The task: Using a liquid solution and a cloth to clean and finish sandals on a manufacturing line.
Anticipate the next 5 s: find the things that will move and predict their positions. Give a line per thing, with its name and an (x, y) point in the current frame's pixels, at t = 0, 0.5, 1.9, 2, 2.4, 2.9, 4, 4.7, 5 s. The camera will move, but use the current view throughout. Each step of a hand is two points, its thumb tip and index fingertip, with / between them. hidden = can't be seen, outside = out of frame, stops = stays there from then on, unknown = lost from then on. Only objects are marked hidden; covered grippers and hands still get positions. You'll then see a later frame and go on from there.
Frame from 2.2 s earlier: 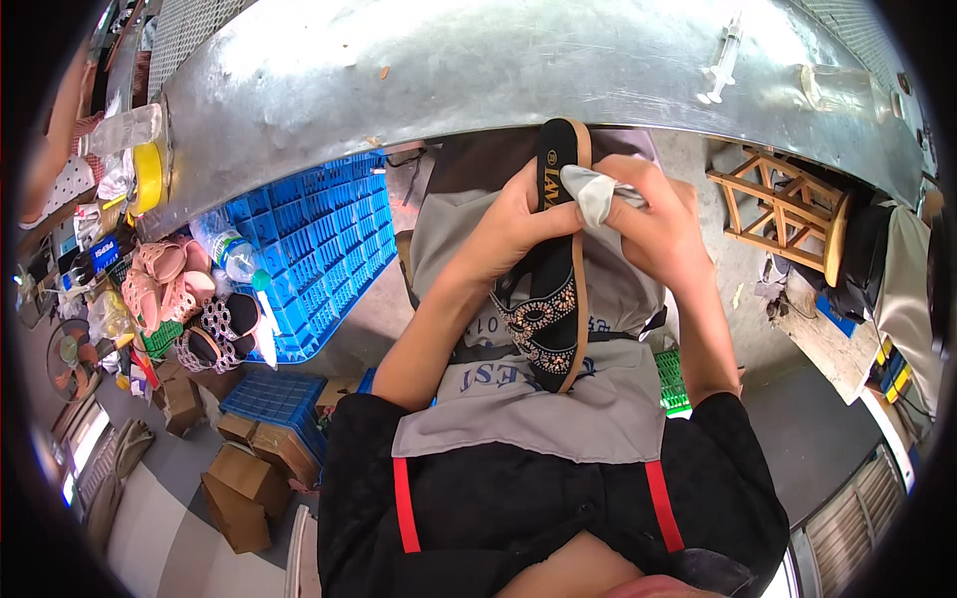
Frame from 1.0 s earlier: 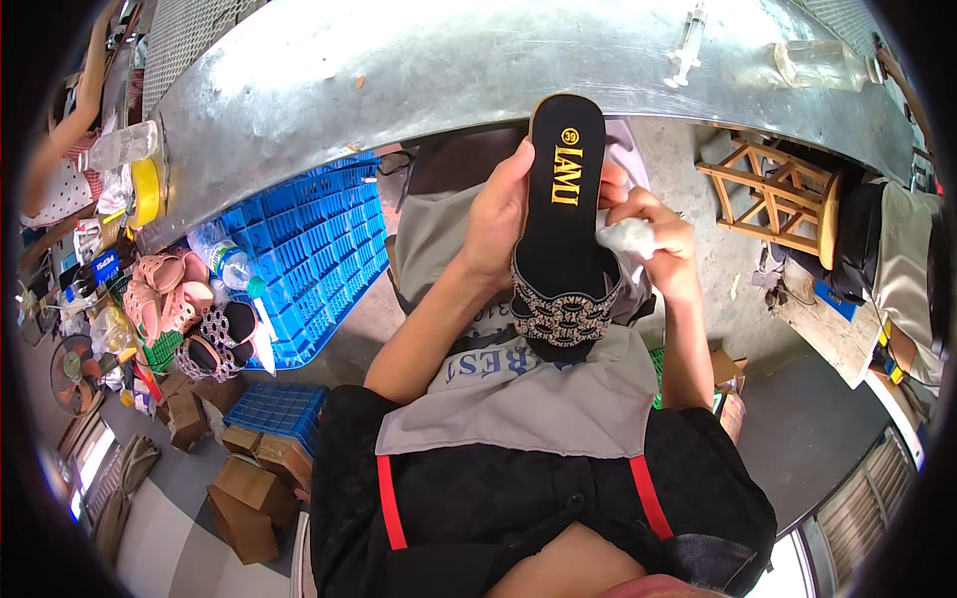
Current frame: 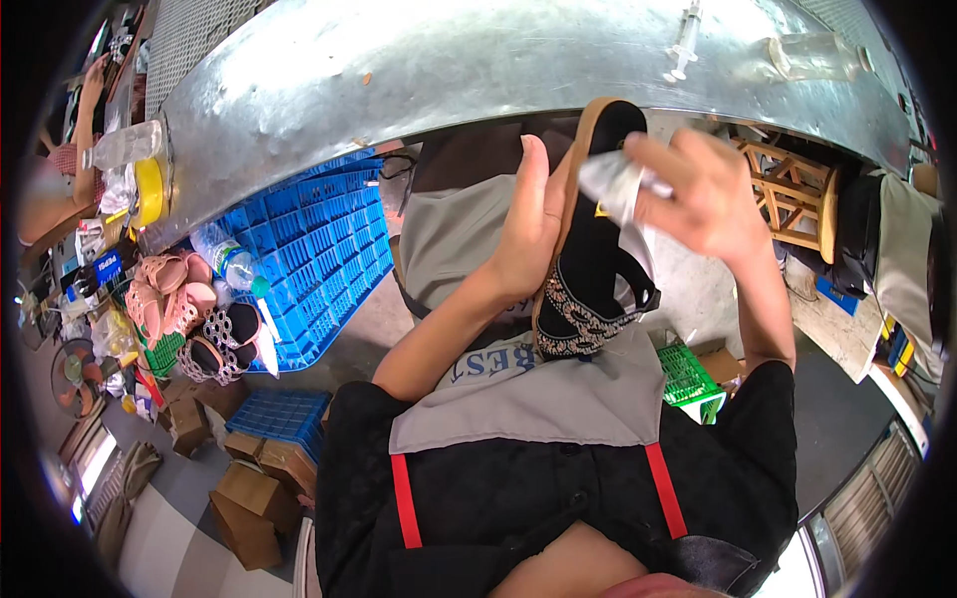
black rhinestone sandal: (595, 236) (574, 227) outside outside stops
black rhinestone sandal: hidden hidden outside outside outside outside (565, 232) (465, 246) (374, 76)
white cloth: (613, 182) (660, 136) (593, 140) (585, 110) (569, 100) (592, 79) (612, 108) (537, 161) (510, 116)
left hand: (522, 131)/(628, 141) (518, 122)/(608, 160) outside outside outside outside (585, 275)/(518, 184) (445, 227)/(473, 179) (362, 40)/(348, 1)
right hand: (646, 206)/(637, 197) (673, 159)/(661, 144) (606, 160)/(592, 149) (598, 134)/(581, 120) (576, 116)/(555, 94) (604, 92)/(588, 78) (611, 130)/(594, 107) (541, 194)/(521, 165) (514, 146)/(499, 124)

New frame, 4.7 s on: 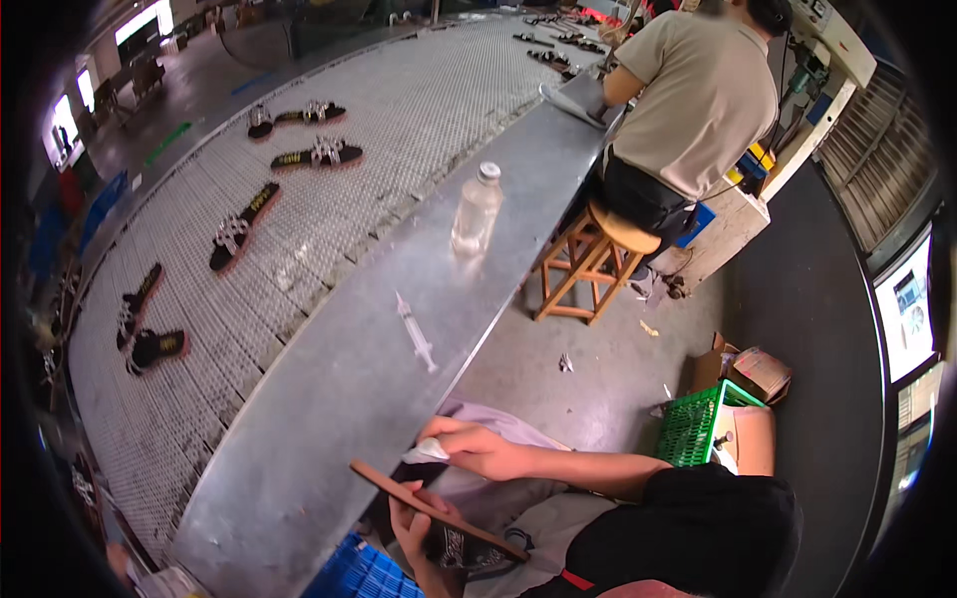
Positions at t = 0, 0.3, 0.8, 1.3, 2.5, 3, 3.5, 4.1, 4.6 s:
black rhinestone sandal: (441, 519) (312, 468) (251, 342) (248, 329) stops
black rhinestone sandal: hidden hidden (460, 53) (460, 53) (366, 141) (323, 469) (352, 591) (340, 562) (353, 511)
white cloth: (428, 450) (397, 441) (479, 346) (525, 165) (536, 155) (454, 316) (296, 449) (312, 409) (443, 256)
left hand: (420, 519)/(411, 484) (288, 451)/(256, 425) (241, 322)/(217, 310) (404, 191)/(399, 173) (379, 144)/(379, 141) (339, 495)/(340, 492) outside/(380, 590) outside/(335, 588) (337, 553)/(350, 540)
right hand: (447, 462)/(422, 460) (411, 452)/(393, 450) (479, 361)/(464, 343) (516, 167)/(515, 160) (527, 162)/(527, 151) (438, 344)/(432, 318) (320, 452)/(294, 435) (347, 415)/(326, 410) (497, 212)/(522, 190)

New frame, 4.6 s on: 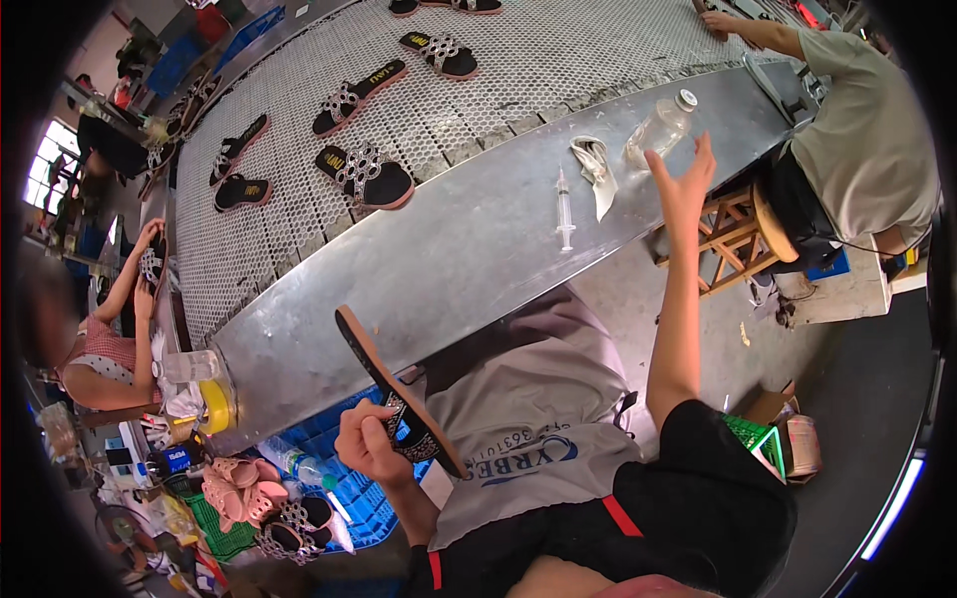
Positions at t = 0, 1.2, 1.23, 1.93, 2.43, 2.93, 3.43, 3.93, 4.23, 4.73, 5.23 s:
black rhinestone sandal: (399, 395) (356, 359) (346, 362) (406, 349) (505, 400) (508, 376) (490, 382) (437, 404) (428, 403) (400, 394) (406, 387)
plastic syringe: (564, 211) (557, 201) (555, 208) (504, 360) (539, 329) (556, 307) (536, 303) (518, 348) (514, 356) (504, 373) (502, 358)
left hand: (363, 419)/(382, 410) (461, 309)/(447, 301) (456, 308)/(432, 298) (428, 345)/(421, 352) (485, 398)/(508, 397) (575, 442)/(561, 389) (425, 374)/(439, 348) (433, 341)/(444, 317) (412, 333)/(429, 312) (356, 290)/(383, 275) (351, 274)/(378, 259)
right hand: (660, 150)/(692, 140) (568, 206)/(574, 181) (568, 209)/(571, 183) (503, 392)/(492, 336) (541, 344)/(523, 346) (557, 323)/(537, 320) (545, 309)/(533, 321) (526, 364)/(507, 352) (515, 379)/(496, 348) (515, 395)/(481, 368) (523, 387)/(483, 345)

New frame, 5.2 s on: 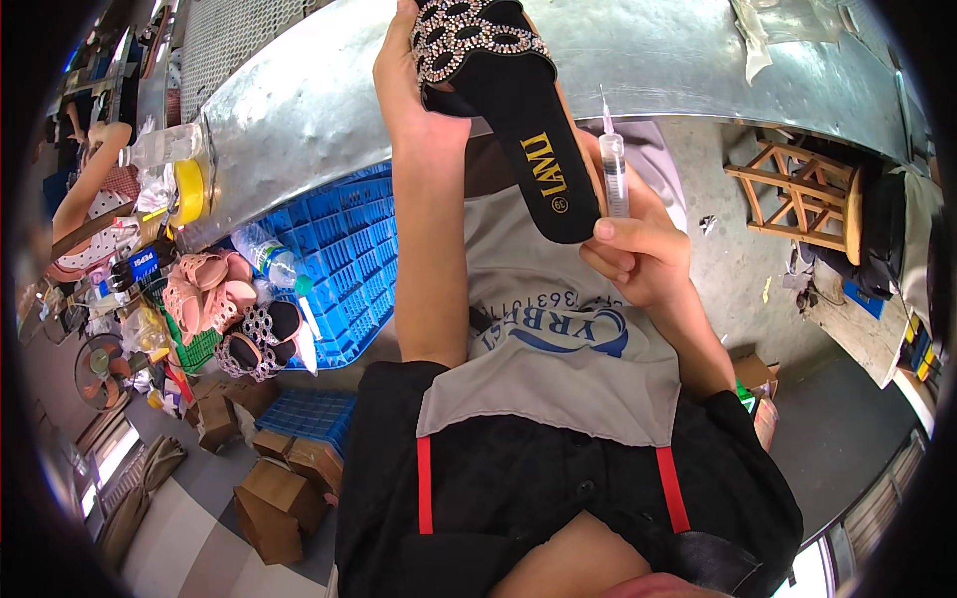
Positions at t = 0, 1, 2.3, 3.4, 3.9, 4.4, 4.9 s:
black rhinestone sandal: (511, 102) (463, 265) (440, 297) stops
plastic syringe: (613, 169) (665, 211) (626, 338) stops
left hand: (401, 7)/outside (350, 223)/(376, 141) (335, 275)/(317, 199) (309, 294)/(322, 209) (311, 293)/(325, 210) (322, 264)/(326, 216) (320, 280)/(331, 207)
right hand: (610, 225)/(562, 147) (660, 210)/(665, 166) (654, 357)/(623, 321) stops

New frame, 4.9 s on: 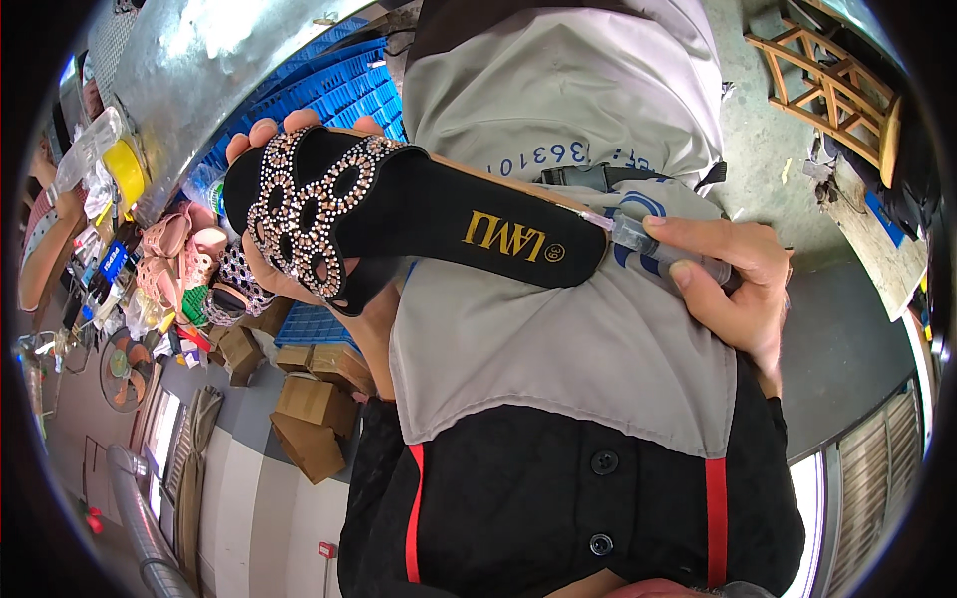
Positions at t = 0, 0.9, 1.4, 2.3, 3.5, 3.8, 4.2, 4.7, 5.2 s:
black rhinestone sandal: (407, 209) (410, 212) (409, 213) (423, 245) (489, 178) (551, 106) (559, 185) (569, 218) (540, 222)
plastic syringe: (653, 244) (668, 248) (674, 254) (667, 259) (675, 98) (727, 103) (806, 119) (785, 107) (771, 73)
left hand: (237, 240)/(226, 142) (236, 253)/(229, 144) (241, 254)/(229, 152) (260, 245)/(253, 229) (411, 222)/(376, 203) (389, 219)/(376, 138) (565, 195)/(588, 105) (577, 229)/(592, 170) (553, 239)/(575, 187)
right hand: (686, 274)/(658, 231) (700, 275)/(675, 232) (704, 279)/(682, 236) (703, 287)/(682, 247) (624, 170)/(600, 87) (673, 40)/(662, 9) (709, 100)/(669, 59) (699, 137)/(700, 136) (755, 88)/(707, 95)

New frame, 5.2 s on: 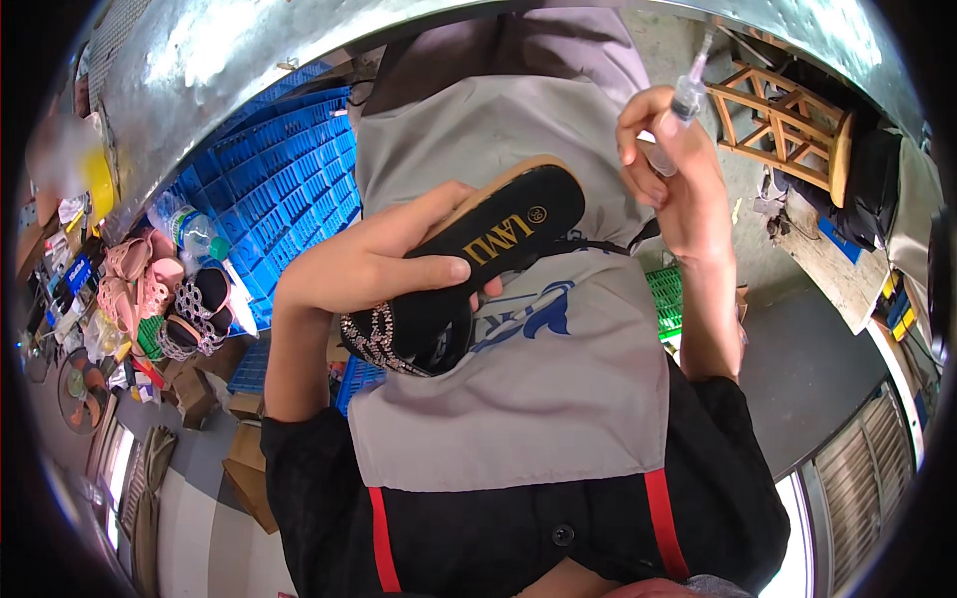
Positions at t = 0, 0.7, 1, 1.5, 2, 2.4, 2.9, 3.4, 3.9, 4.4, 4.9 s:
black rhinestone sandal: (467, 262) (434, 320) (421, 323) (415, 322) (413, 326) (411, 328) stops
plastic syringe: (686, 99) (629, 225) (705, 92) (645, 240) (612, 297) stops
left hand: (476, 276)/(502, 229) (429, 340)/(456, 307) (416, 340)/(441, 313) (410, 336)/(441, 304) (411, 338)/(436, 307) (411, 342)/(434, 308) (408, 344)/(432, 311) (413, 342)/(435, 309) (417, 344)/(432, 312) (417, 354)/(432, 314) (417, 353)/(432, 313)
right hand: (670, 114)/(627, 131) (642, 266)/(629, 208) (694, 122)/(705, 73) (668, 267)/(653, 208) (638, 324)/(610, 279) (637, 325)/(611, 280) stops

